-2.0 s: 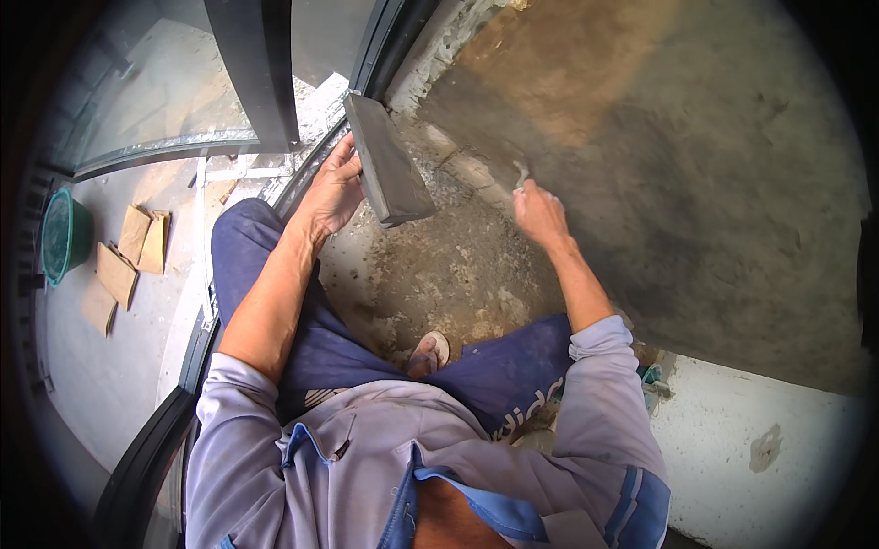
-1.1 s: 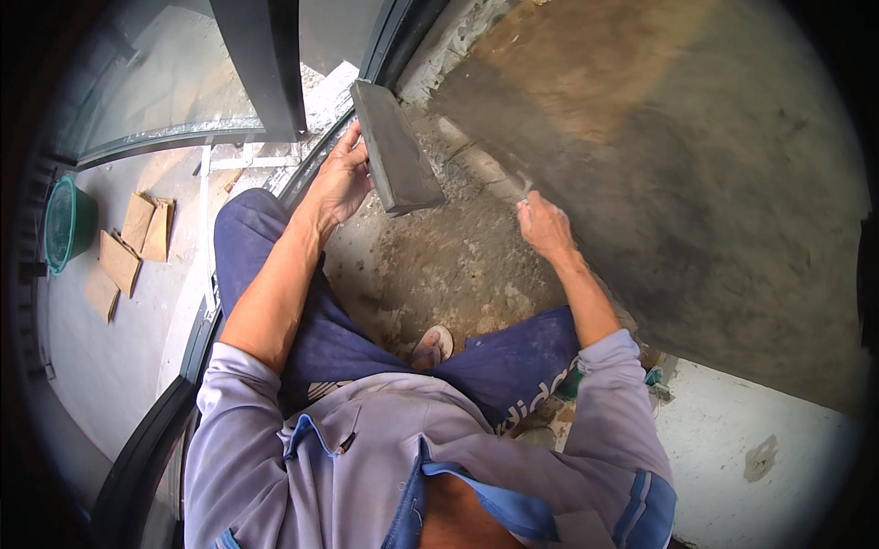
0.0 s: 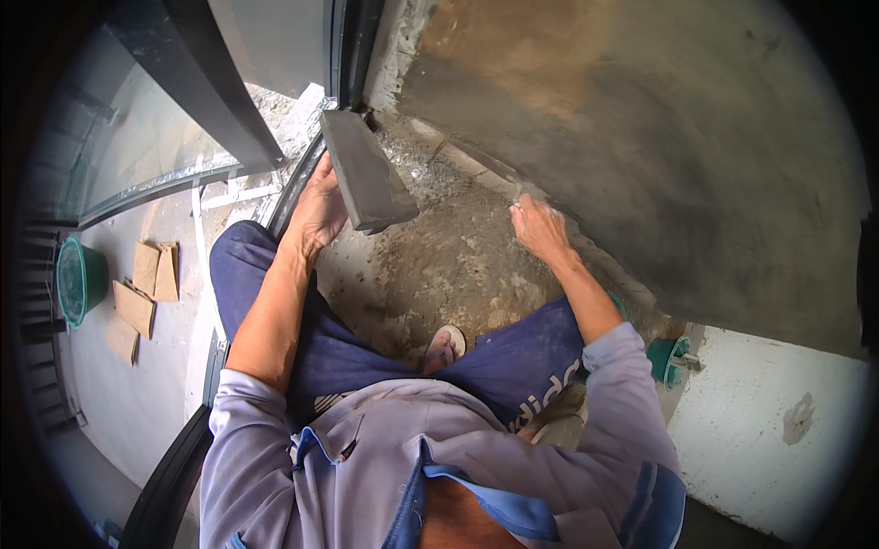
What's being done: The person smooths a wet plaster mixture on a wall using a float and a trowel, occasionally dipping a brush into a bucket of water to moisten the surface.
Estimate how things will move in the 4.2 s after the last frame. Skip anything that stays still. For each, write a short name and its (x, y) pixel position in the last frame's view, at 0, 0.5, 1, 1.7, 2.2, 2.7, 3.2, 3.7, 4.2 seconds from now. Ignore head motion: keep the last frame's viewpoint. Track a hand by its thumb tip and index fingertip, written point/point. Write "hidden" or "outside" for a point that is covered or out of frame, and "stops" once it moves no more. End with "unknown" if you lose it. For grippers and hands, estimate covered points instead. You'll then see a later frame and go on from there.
dark rectangular plastering float: (368, 172) (366, 169) (346, 163) (639, 367) (596, 377) (585, 365) (638, 194) (564, 192) (564, 166)
pointed steel trowel with wooden handle: (505, 178) (692, 260) (551, 457) (544, 462) (539, 465) hidden hidden hidden hidden
left hand: (350, 168)/(351, 142) (345, 166)/(353, 149) (318, 165)/(337, 160) (635, 355)/(646, 344) (437, 297)/(450, 266) (266, 286)/(258, 249) (387, 229)/(404, 202) (351, 305)/(364, 276) (398, 225)/(392, 203)
right hand: (519, 206)/(529, 204) (683, 322)/(686, 320) (551, 475)/(550, 480) (626, 394)/(596, 363) (599, 369)/(604, 358) (595, 369)/(605, 361) (604, 221)/(650, 201) (546, 215)/(564, 182) (549, 194)/(558, 163)

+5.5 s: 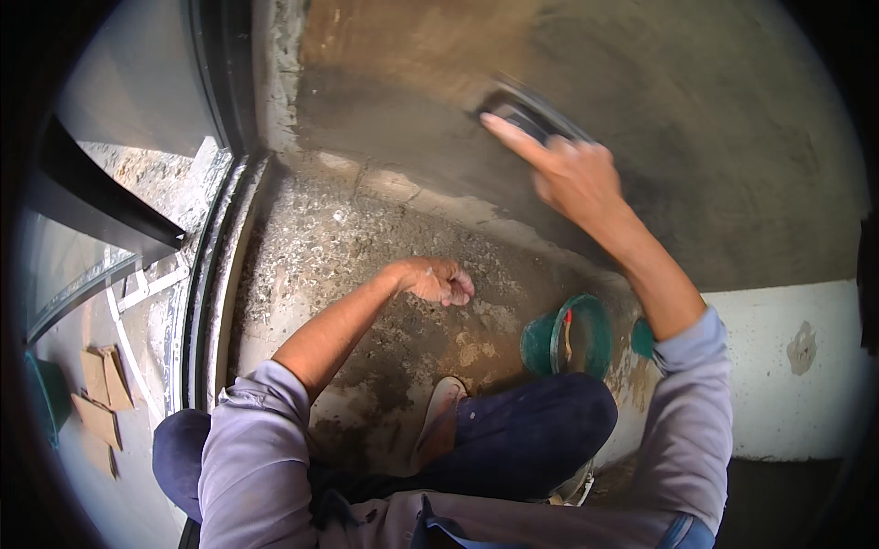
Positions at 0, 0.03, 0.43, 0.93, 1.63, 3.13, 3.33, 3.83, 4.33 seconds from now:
dark rectangular plastering float: (533, 119) (499, 101) (672, 172) (614, 197) (422, 142) (443, 215) (315, 139) (396, 184) (540, 218)
left hand: (466, 303)/(468, 294) (470, 297)/(473, 288) (449, 280)/(453, 271) (450, 279)/(455, 270) (423, 140)/(400, 154) (413, 200)/(382, 180) (295, 138)/(260, 127) (385, 178)/(344, 159) (530, 223)/(518, 185)
right hand: (544, 157)/(487, 115) (513, 142)/(452, 101) (656, 202)/(641, 155) (611, 216)/(589, 190) (478, 213)/(453, 158) (547, 372)/(523, 343) (550, 382)/(521, 353) (528, 388)/(498, 357) (538, 380)/(512, 348)

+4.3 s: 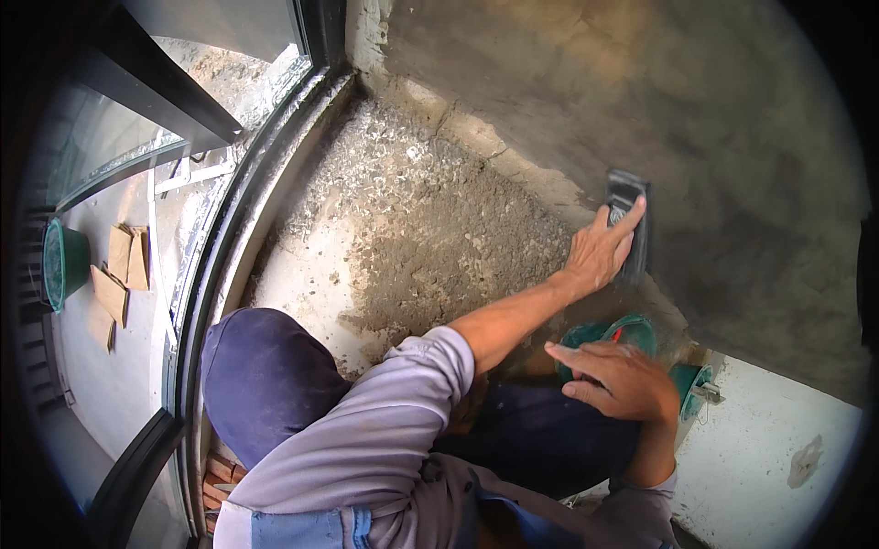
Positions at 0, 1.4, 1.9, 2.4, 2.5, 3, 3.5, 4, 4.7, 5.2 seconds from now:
dark rectangular plastering float: (629, 222) (628, 249) (665, 370) (654, 391) (664, 348) (563, 106) (586, 142) (590, 138) (571, 114) (609, 129)
left hand: (618, 224)/(617, 178) (620, 239)/(590, 184) (616, 272)/(574, 251) (396, 411)/(384, 371) (393, 409)/(392, 368) (375, 435)/(396, 396) (388, 406)/(409, 371) (384, 395)/(416, 359) (373, 381)/(385, 353) (376, 367)/(387, 341)
right hand: (570, 395)/(556, 350) (636, 325)/(649, 277) (662, 377)/(677, 351) (660, 401)/(675, 372) (673, 366)/(695, 327) (579, 139)/(524, 117) (602, 164)/(550, 135) (602, 169)/(547, 131) (578, 146)/(526, 107) (619, 168)/(566, 119)

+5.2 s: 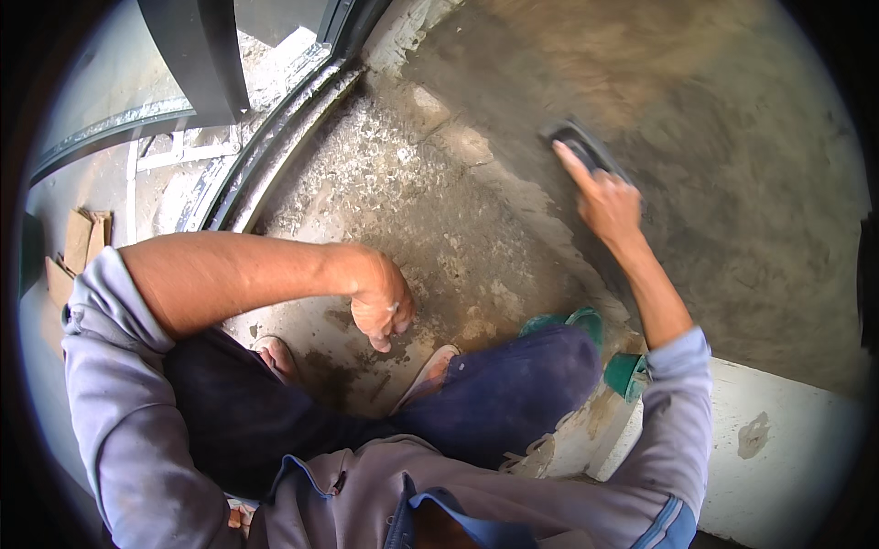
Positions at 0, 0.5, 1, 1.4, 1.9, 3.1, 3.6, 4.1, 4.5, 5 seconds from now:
dark rectangular plastering float: (586, 154) (613, 156) (620, 172) (502, 126) (485, 121) (601, 378) (573, 384) (578, 176) (569, 173) (539, 158)
left hand: (391, 356)/(391, 333) (387, 356)/(396, 334) (387, 356)/(402, 332) (373, 349)/(389, 325) (366, 349)/(379, 326) (362, 328)/(370, 308) (362, 315)/(369, 292) (427, 373)/(437, 322) (391, 384)/(402, 321) (375, 380)/(398, 312)
right hand: (589, 185)/(554, 142) (611, 188)/(580, 136) (606, 189)/(581, 147) (500, 147)/(466, 110) (482, 137)/(452, 101) (605, 387)/(618, 354) (581, 392)/(587, 363) (570, 199)/(552, 170) (551, 179)/(528, 149) (539, 177)/(511, 148)

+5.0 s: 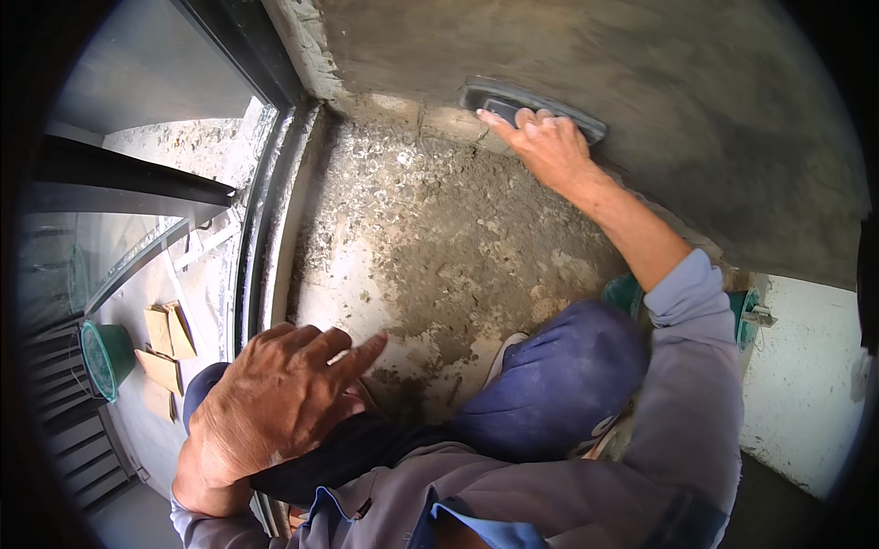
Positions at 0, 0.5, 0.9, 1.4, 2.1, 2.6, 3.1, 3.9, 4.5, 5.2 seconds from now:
dark rectangular plastering float: (533, 110) (468, 81) (618, 115) (513, 202) (633, 341) (593, 278) (436, 37) (470, 14) (518, 37) (598, 235)
left hand: (359, 414)/(375, 346) (350, 402)/(359, 341) (327, 415)/(337, 359) (332, 389)/(342, 344) (450, 358)/(459, 337) (557, 266)/(581, 259) (438, 54)/(466, 58) (457, 33)/(475, 28) (504, 57)/(519, 52) (561, 186)/(535, 144)
right hand: (544, 131)/(495, 112) (462, 94)/(417, 77) (623, 139)/(566, 105) (546, 217)/(499, 170) (647, 325)/(644, 321) (607, 275)/(583, 259) (513, 516)/(496, 474) (587, 471)/(609, 412) (594, 460)/(605, 401) (600, 481)/(605, 438)

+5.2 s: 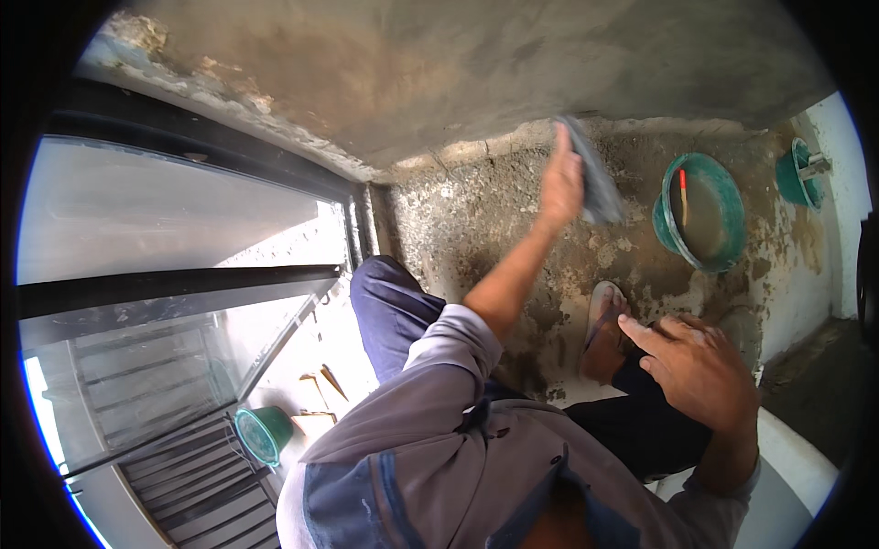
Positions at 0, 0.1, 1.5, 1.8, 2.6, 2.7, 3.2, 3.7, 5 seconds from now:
dark rectangular plastering float: (591, 170) (590, 184) (470, 256) (486, 256) (493, 247) (486, 247) (483, 231) (422, 228) (427, 252)
pointed steel trowel with wooden handle: hidden hidden (723, 375) hidden hidden hidden (496, 190) (531, 177) (509, 148)
left hand: (538, 154)/(508, 135) (561, 169)/(531, 145) (457, 234)/(474, 237) (482, 246)/(487, 228) (482, 245)/(492, 230) (475, 247)/(489, 235) (474, 218)/(483, 208) (422, 225)/(428, 215) (406, 253)/(408, 237)
right hand: (647, 364)/(631, 323) (650, 365)/(634, 323) (750, 392)/(755, 386) (721, 403)/(728, 406) (715, 422)/(714, 421) (721, 397)/(719, 396) (567, 201)/(561, 223) (587, 197)/(582, 197) (545, 170)/(545, 151)

